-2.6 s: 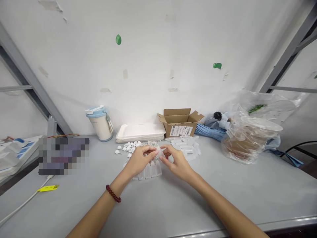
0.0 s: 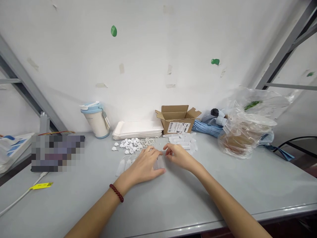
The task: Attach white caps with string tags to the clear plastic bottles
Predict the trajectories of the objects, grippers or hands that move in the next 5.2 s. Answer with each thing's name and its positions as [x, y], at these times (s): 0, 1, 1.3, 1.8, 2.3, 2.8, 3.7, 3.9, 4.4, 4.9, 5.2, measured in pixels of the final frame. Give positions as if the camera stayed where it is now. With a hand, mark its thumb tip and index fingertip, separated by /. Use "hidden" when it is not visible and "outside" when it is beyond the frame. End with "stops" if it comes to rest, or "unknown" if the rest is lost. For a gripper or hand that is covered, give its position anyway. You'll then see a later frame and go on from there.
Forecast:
clear plastic bottle: hidden [177, 153] [176, 151] [170, 147] [165, 148] [168, 148] [167, 146] [168, 143] [168, 141] [167, 142] [166, 145]
left hand: [165, 169]/[165, 156] [145, 147]/[150, 140] [142, 145]/[145, 132] [148, 150]/[153, 134] [159, 157]/[166, 145] [160, 158]/[169, 147] [161, 161]/[170, 144] [161, 161]/[171, 144] [162, 160]/[171, 144] [161, 156]/[168, 142] [162, 154]/[167, 141]
right hand: [170, 156]/[163, 151] [185, 157]/[173, 153] [182, 154]/[172, 152] [169, 150]/[166, 145] [164, 153]/[165, 144] [165, 153]/[163, 147] [165, 147]/[164, 145] [167, 145]/[164, 142] [167, 143]/[167, 139] [164, 144]/[167, 140] [162, 146]/[169, 144]

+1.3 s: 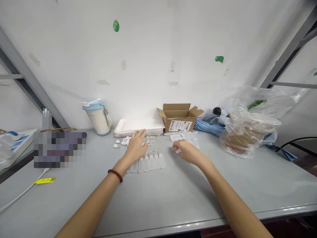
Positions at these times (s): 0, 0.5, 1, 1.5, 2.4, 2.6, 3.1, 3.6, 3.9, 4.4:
clear plastic bottle: [177, 149] [172, 145] [167, 146] [169, 146] [169, 144] [169, 141] [170, 139] [168, 140] [167, 143] [169, 152]
left hand: [144, 143]/[147, 130] [149, 147]/[155, 132] [160, 154]/[167, 143] [161, 156]/[171, 145] [162, 158]/[171, 142] [162, 159]/[172, 142] [163, 157]/[173, 142] [163, 154]/[170, 140] [163, 151]/[169, 139] [168, 158]/[173, 147]
right hand: [183, 153]/[174, 150] [171, 148]/[168, 143] [165, 151]/[166, 142] [166, 151]/[164, 145] [167, 144]/[165, 143] [169, 143]/[166, 140] [169, 141]/[169, 137] [165, 142]/[168, 138] [164, 144]/[170, 142] [165, 149]/[170, 149]

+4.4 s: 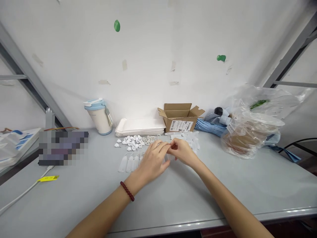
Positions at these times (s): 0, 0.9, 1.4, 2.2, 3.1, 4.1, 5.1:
clear plastic bottle: [169, 152] [167, 159] stops
clear plastic bottle: hidden hidden hidden hidden [173, 139] [160, 141] [160, 145]
left hand: [168, 158]/[173, 147] [167, 165]/[171, 155] [167, 166]/[171, 152] [158, 139]/[161, 141] [148, 136]/[147, 135] [156, 140]/[153, 136] [158, 141]/[157, 139]
right hand: [166, 149]/[170, 149] [173, 156]/[173, 160] [176, 151]/[177, 155] [176, 141]/[174, 138] [178, 142]/[174, 140] [165, 146]/[162, 141] [162, 148]/[160, 142]

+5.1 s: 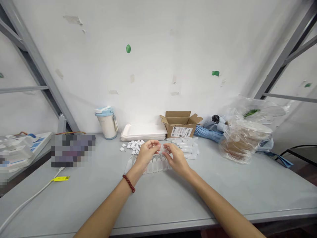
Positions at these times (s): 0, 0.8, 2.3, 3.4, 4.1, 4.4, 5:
clear plastic bottle: [162, 149] [165, 148] [172, 159] [174, 163] stops
left hand: [161, 145]/[160, 143] [164, 150]/[169, 142] [175, 165]/[175, 150] [175, 169]/[176, 157] [175, 163]/[175, 160] [144, 140]/[148, 140] [156, 146]/[155, 148]
right hand: [165, 152]/[162, 146] [167, 148]/[166, 144] [177, 145]/[173, 154] [177, 152]/[175, 157] [176, 151]/[174, 156] [178, 141]/[174, 140] [172, 141]/[167, 142]

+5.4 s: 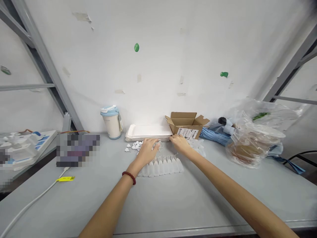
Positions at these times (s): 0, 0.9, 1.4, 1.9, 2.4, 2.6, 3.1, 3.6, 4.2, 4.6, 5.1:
clear plastic bottle: [171, 139] [176, 146] [175, 143] [170, 146] [170, 148] [171, 149] [171, 149] [173, 148] [178, 155] [186, 161] [185, 164]
thin white string tag: hidden [155, 143] [159, 141] [166, 140] [168, 142] [169, 143] [169, 141] [171, 142] hidden hidden hidden
left hand: [159, 143]/[161, 141] [155, 145]/[156, 143] [158, 140]/[157, 140] [167, 142]/[168, 142] [171, 145]/[173, 144] [172, 145]/[173, 145] [171, 147]/[174, 147] [173, 147]/[175, 147] [180, 162]/[183, 152] [189, 167]/[188, 157] [189, 169]/[185, 164]
right hand: [176, 142]/[170, 142] [175, 148]/[173, 143] [172, 145]/[174, 138] [168, 151]/[168, 142] [167, 153]/[169, 143] [166, 153]/[168, 144] [169, 152]/[169, 145] [170, 151]/[171, 146] [175, 151]/[177, 151] [183, 156]/[183, 158] [189, 162]/[188, 165]

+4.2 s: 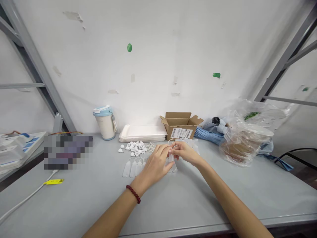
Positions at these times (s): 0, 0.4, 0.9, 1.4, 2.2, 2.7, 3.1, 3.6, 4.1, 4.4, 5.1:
clear plastic bottle: [171, 155] [180, 160] [180, 163] [179, 164] [178, 165] [180, 165] stops
clear plastic bottle: hidden hidden hidden hidden hidden hidden [188, 156] [185, 152] [163, 146] stops
left hand: [173, 162]/[176, 151] [182, 166]/[181, 157] [183, 169]/[179, 163] [181, 169]/[180, 163] [180, 170]/[180, 163] [156, 150]/[160, 149] [153, 150]/[158, 150] [152, 146]/[155, 141] [157, 146]/[162, 141] [160, 148]/[166, 142] [160, 146]/[163, 142]
right hand: [168, 150]/[170, 151] [176, 156]/[176, 157] [182, 162]/[181, 165] [182, 162]/[179, 163] [179, 163]/[178, 164] [183, 157]/[182, 155] [192, 159]/[187, 155] [185, 155]/[183, 154] [167, 149]/[165, 149] [166, 146]/[164, 144] [166, 146]/[165, 146]

